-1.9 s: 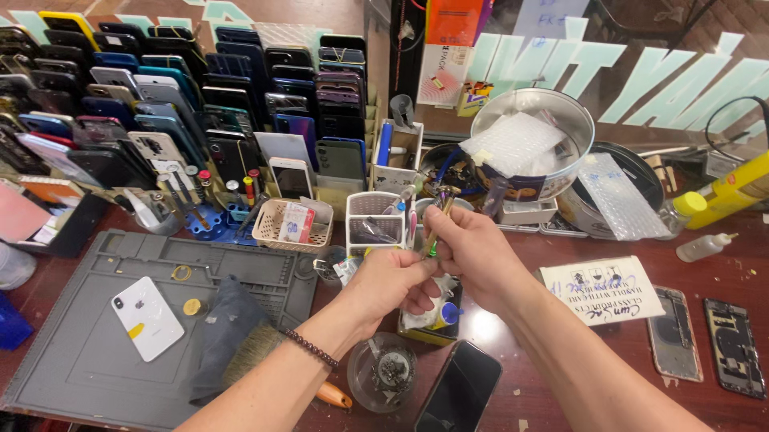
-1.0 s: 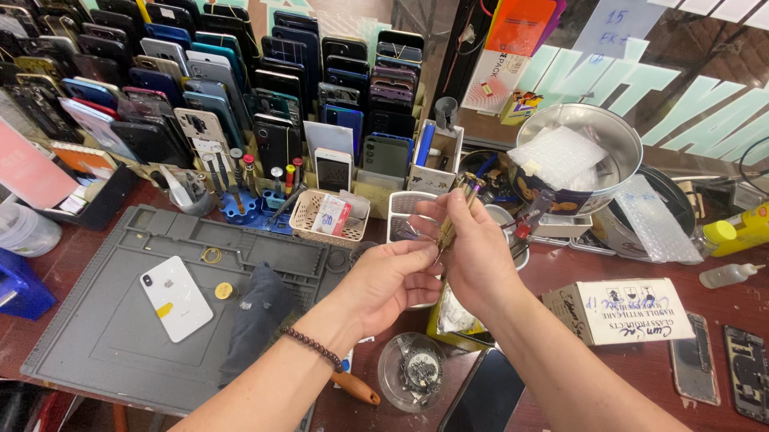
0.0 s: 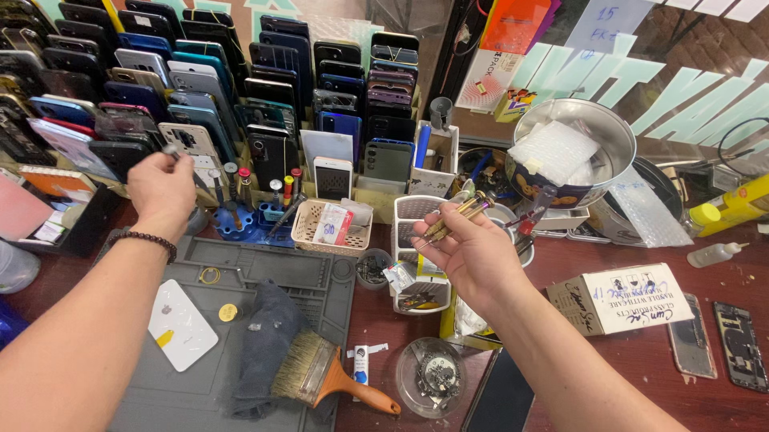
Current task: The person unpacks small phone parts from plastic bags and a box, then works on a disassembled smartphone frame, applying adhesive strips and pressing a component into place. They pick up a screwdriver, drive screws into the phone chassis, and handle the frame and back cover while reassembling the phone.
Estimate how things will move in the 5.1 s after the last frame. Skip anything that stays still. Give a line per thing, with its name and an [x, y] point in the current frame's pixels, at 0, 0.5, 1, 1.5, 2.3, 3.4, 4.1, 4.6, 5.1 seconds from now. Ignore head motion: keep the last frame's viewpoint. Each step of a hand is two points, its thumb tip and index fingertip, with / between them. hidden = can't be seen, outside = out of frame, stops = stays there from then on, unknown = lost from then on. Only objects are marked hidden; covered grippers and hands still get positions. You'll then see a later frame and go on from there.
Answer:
bunch of gold precision screwdrivers: [455, 216] [417, 193] [508, 247] [706, 336] outside outside outside outside outside
grey precision screwdriver: [175, 156] [315, 168] [450, 207] [701, 340] outside [760, 306] [745, 292] outside outside
left hand: [189, 158]/[186, 167] [287, 147]/[301, 152] [437, 194]/[443, 204] [652, 317]/[653, 324] outside [737, 306]/[737, 307] [732, 300]/[712, 295] outside outside
right hand: [449, 206]/[440, 211] [397, 203]/[398, 198] [476, 255]/[474, 249] [667, 304]/[639, 306] outside [749, 313]/[738, 304] [768, 307]/[747, 292] outside outside

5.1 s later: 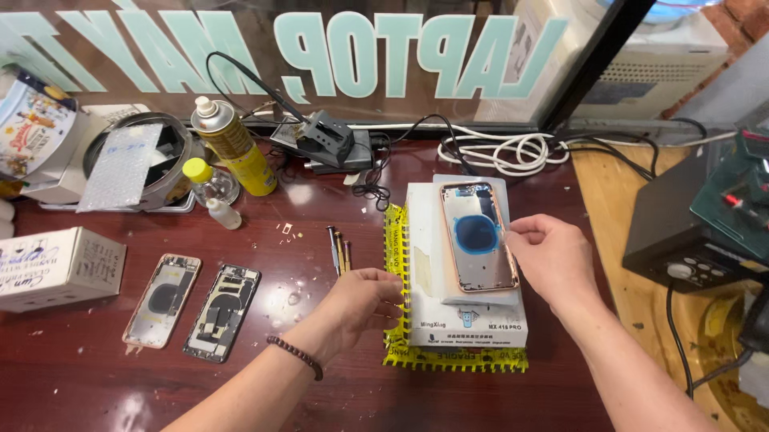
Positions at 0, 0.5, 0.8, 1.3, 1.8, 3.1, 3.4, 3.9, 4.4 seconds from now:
rose-gold phone housing with blue film: [477, 236] [477, 236] [477, 236] [477, 236] [477, 236] [476, 237] [474, 237] [460, 224] [455, 232]
left hand: [402, 283]/[401, 282] [269, 291]/[268, 292] [272, 285]/[272, 287] [288, 245]/[286, 243] [286, 241]/[281, 241] [458, 239]/[440, 227] [451, 240]/[439, 245] [441, 220]/[431, 213] [432, 220]/[434, 210]
right hand: [508, 235]/[512, 229] [390, 239]/[383, 234] [371, 265]/[366, 262] [378, 269]/[376, 269] [371, 253]/[366, 252] [494, 213]/[492, 209] [508, 227]/[506, 227] [498, 228]/[494, 229] [486, 209]/[487, 199]

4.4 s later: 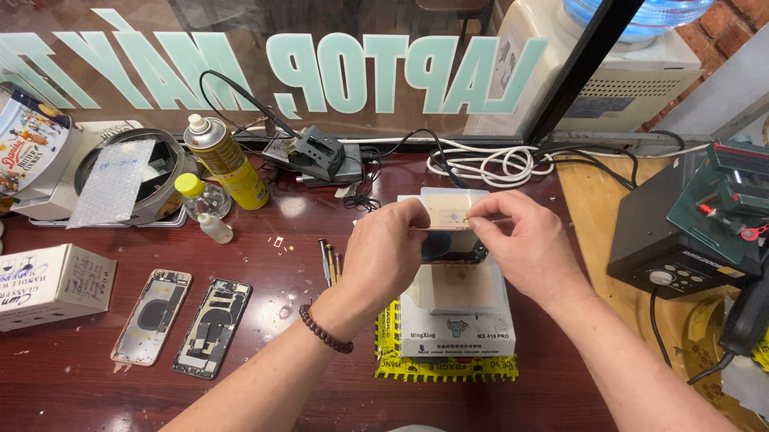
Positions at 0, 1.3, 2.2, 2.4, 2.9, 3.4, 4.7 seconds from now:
rose-gold phone housing with blue film: [442, 244] [450, 242] [451, 243] [450, 245] [449, 244] [446, 229] [424, 232]
left hand: [420, 232]/[422, 222] [429, 238]/[451, 222] [431, 239]/[451, 223] [431, 240]/[451, 224] [429, 234]/[434, 223] [432, 218]/[437, 200] [444, 203]/[447, 209]
right hand: [472, 220]/[473, 211] [465, 227]/[460, 221] [462, 225]/[456, 220] [463, 224]/[452, 224] [458, 223]/[453, 222] [472, 205]/[464, 198] [468, 202]/[458, 201]

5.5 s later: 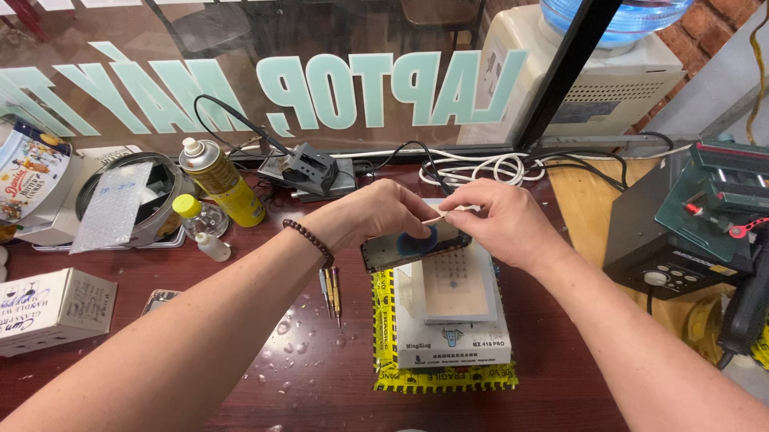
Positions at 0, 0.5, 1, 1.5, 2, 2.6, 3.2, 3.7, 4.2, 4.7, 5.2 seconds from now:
rose-gold phone housing with blue film: [416, 244] [415, 246] [416, 248] [415, 247] [415, 245] [429, 216] [435, 243] [442, 254] [448, 270] [442, 268] [439, 259]
left hand: [428, 236]/[438, 224] [427, 240]/[437, 226] [430, 243]/[441, 231] [431, 247]/[438, 234] [428, 244]/[430, 233] [419, 196]/[429, 182] [422, 204]/[434, 202] [430, 216]/[441, 213] [427, 224]/[427, 229] [423, 224]/[424, 233] [400, 213]/[401, 217]
right hand: [451, 215]/[445, 205] [448, 220]/[452, 218] [454, 220]/[456, 222] [454, 224]/[434, 219] [453, 228]/[431, 216] [450, 180]/[451, 158] [439, 209]/[449, 201] [438, 215]/[445, 207] [441, 234]/[450, 226] [436, 234]/[444, 220] [438, 228]/[453, 217]

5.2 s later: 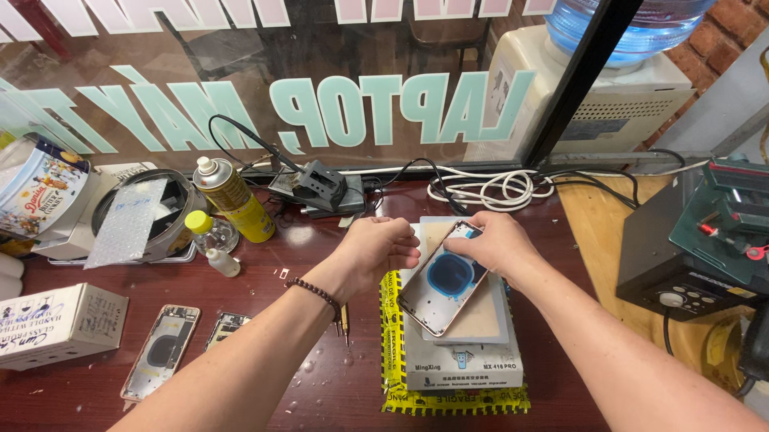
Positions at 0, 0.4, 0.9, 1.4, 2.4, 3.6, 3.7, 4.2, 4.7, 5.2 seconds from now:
rose-gold phone housing with blue film: [448, 278] [444, 293] [444, 293] [450, 279] [472, 260] [474, 258] [476, 257] [467, 261] [464, 277] [473, 281]
left hand: [409, 231]/[410, 235] [435, 227]/[436, 218] [463, 259]/[452, 251] [431, 251]/[432, 249] [451, 232]/[465, 221] [454, 229]/[466, 219] [455, 227]/[470, 218] [451, 232]/[461, 225] [448, 251]/[448, 245] [427, 274]/[426, 266]
right hand: [447, 246]/[462, 234] [442, 227]/[435, 224] [470, 266]/[468, 269] [505, 273]/[495, 275] [492, 215]/[489, 215] [489, 227]/[483, 206] [490, 225]/[485, 207] [488, 235]/[485, 213] [486, 256]/[484, 241] [484, 253]/[475, 238]

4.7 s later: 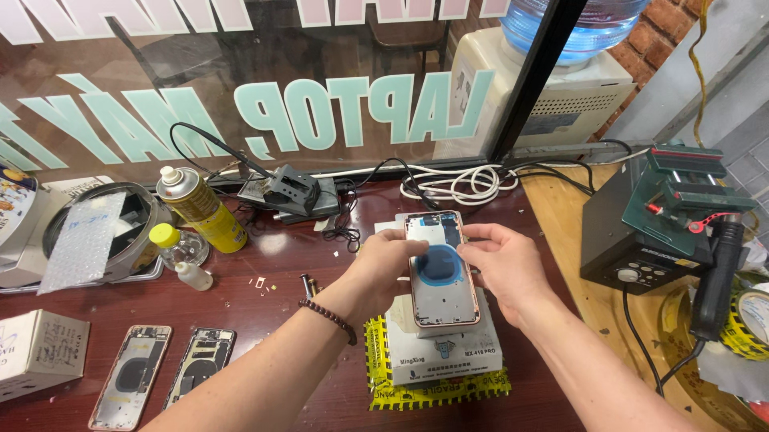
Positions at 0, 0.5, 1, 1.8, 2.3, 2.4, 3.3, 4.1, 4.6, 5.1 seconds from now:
black phone chassis with components: [201, 366] [201, 366] [201, 366] [201, 366] [201, 366] [201, 366] [264, 294] [335, 238] [342, 237] [341, 235]
left hand: [423, 246]/[423, 241] [404, 271]/[403, 263] [383, 280]/[382, 272] [181, 325]/[178, 319] [188, 354]/[142, 332] [186, 353]/[144, 333] [288, 275]/[237, 256] [301, 217]/[328, 216] [295, 214]/[325, 210] [294, 203]/[323, 203]
right hand: [459, 248]/[457, 234] [458, 246]/[448, 232] [458, 243]/[450, 232] [320, 270]/[318, 250] [315, 297]/[312, 282] [317, 301]/[313, 287] [286, 303]/[283, 275] [368, 221]/[352, 218] [387, 217]/[362, 225] [387, 213]/[358, 221]

